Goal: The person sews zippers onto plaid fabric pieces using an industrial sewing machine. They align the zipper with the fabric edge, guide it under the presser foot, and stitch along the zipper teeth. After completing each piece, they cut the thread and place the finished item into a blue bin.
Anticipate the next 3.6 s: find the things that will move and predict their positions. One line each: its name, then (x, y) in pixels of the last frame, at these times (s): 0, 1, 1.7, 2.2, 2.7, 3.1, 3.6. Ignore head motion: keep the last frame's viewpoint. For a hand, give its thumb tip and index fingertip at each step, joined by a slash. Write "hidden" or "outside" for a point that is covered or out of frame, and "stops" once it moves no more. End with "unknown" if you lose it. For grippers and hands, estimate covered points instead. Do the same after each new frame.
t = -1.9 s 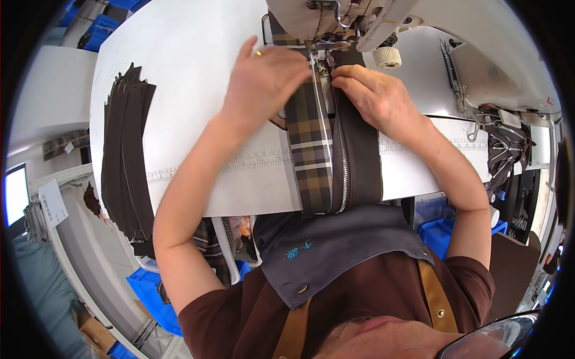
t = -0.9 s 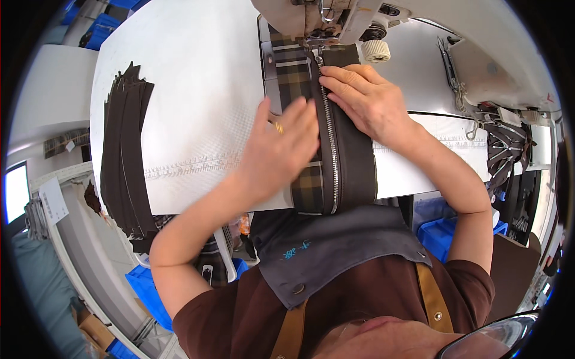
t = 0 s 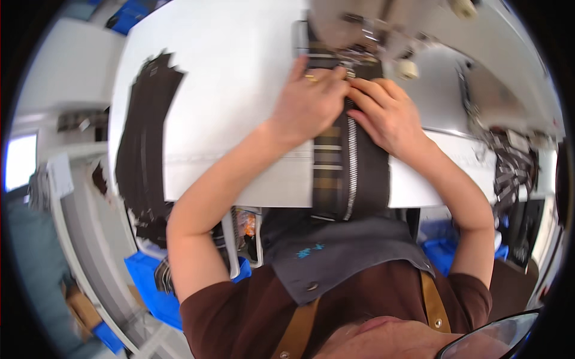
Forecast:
plaid fabric panel with zipper: (350, 148) (355, 139) (353, 150) (359, 155) stops
dark brown fabric strip: hidden (143, 127) (284, 204) (321, 148) stops
left hand: (338, 95)/(344, 81) (181, 104)/(179, 92) (265, 195)/(289, 183) (320, 105)/(337, 88) (319, 95)/(338, 80) (320, 93)/(336, 79) (324, 105)/(342, 80)

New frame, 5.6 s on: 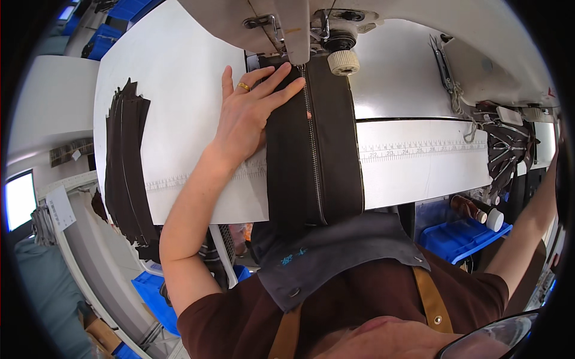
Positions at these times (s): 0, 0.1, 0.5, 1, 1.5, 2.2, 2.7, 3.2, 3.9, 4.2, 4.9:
plaid fabric panel with zipper: (327, 144) (328, 144) (325, 146) (327, 146) (328, 147) (328, 146) (330, 145) (332, 142) (330, 143) (332, 147) (330, 158)
left hand: (298, 114)/(301, 82) (300, 113)/(302, 81) (297, 115)/(298, 81) (300, 115)/(301, 81) (298, 112)/(303, 79) (276, 103)/(291, 84) (274, 104)/(297, 89) (278, 104)/(299, 88) (274, 91)/(294, 77) (276, 94)/(297, 74) (288, 208)/(303, 192)

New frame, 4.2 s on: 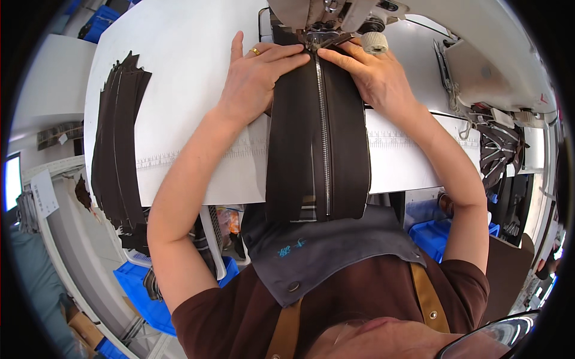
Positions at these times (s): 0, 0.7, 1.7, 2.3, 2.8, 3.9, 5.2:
plaid fabric panel with zipper: (335, 133) (334, 142) (334, 135) (334, 131) (334, 124) (325, 123) (321, 100)
dark brown fabric strip: (291, 135) (287, 140) (300, 131) (302, 133) (302, 127) (289, 56) (287, 44)
left hand: (284, 77)/(307, 60) (288, 192)/(306, 174) (294, 181)/(314, 168) (302, 103)/(302, 80) (299, 98)/(297, 76) (307, 95)/(310, 74) (284, 78)/(305, 65)
right hand: (352, 66)/(327, 49) (346, 191)/(337, 166) (339, 194)/(329, 169) (343, 197)/(326, 178) (342, 190)/(327, 166) (343, 112)/(321, 99) (348, 71)/(324, 52)

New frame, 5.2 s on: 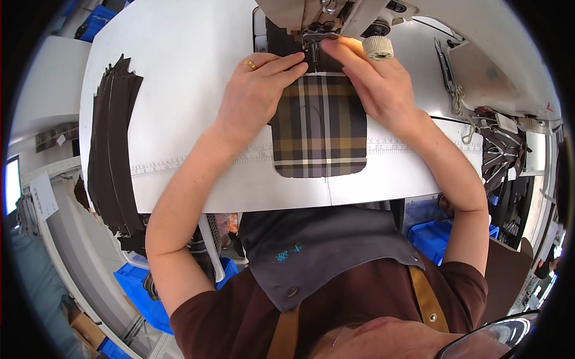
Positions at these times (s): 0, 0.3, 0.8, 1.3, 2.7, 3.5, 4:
plaid fabric panel with zipper: (320, 103) (318, 103) (319, 98) (317, 102) (316, 81) (312, 83) (317, 98)
dark brown fabric strip: (284, 43) (283, 42) (283, 38) (279, 26) (272, 20) (274, 25) (282, 37)
left hand: (281, 80)/(303, 65) (282, 79)/(305, 64) (288, 73)/(299, 58) (294, 62)/(299, 52) (301, 52)/(300, 51) (301, 54)/(301, 54) (285, 69)/(303, 65)
right hand: (349, 72)/(324, 52) (348, 81)/(322, 65) (344, 45)/(334, 50) (317, 65)/(318, 56) (328, 118)/(324, 108) (323, 119)/(321, 111) (344, 78)/(322, 63)

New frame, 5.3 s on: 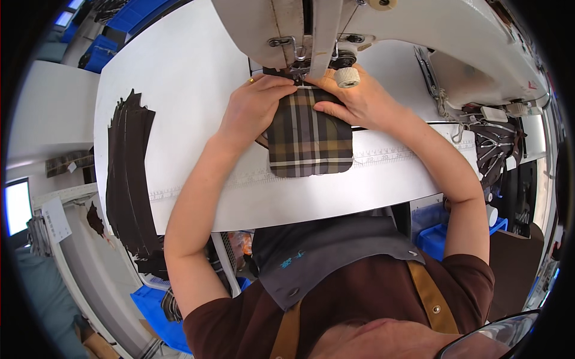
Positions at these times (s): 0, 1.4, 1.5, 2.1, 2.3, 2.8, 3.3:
plaid fabric panel with zipper: (309, 121) (235, 177) (235, 177) (228, 180) (234, 178) (226, 169) (196, 313)
dark brown fabric strip: (277, 73) (214, 200) (214, 200) (212, 203) (223, 200) (222, 195) (200, 322)
metal thread snips: (424, 68) (319, 185) (319, 183) (297, 186) (342, 207) stops
left hand: (276, 96)/(288, 88) (275, 220)/(275, 220) (276, 219)/(276, 219) (285, 228)/(278, 220) (258, 241)/(256, 236) (151, 165)/(154, 159) (158, 327)/(147, 334)
right hand: (317, 108)/(318, 82) (337, 155)/(325, 147) (340, 149)/(330, 140) (327, 141)/(323, 133) (356, 129)/(343, 102) (335, 227)/(306, 207) (422, 68)/(419, 51)

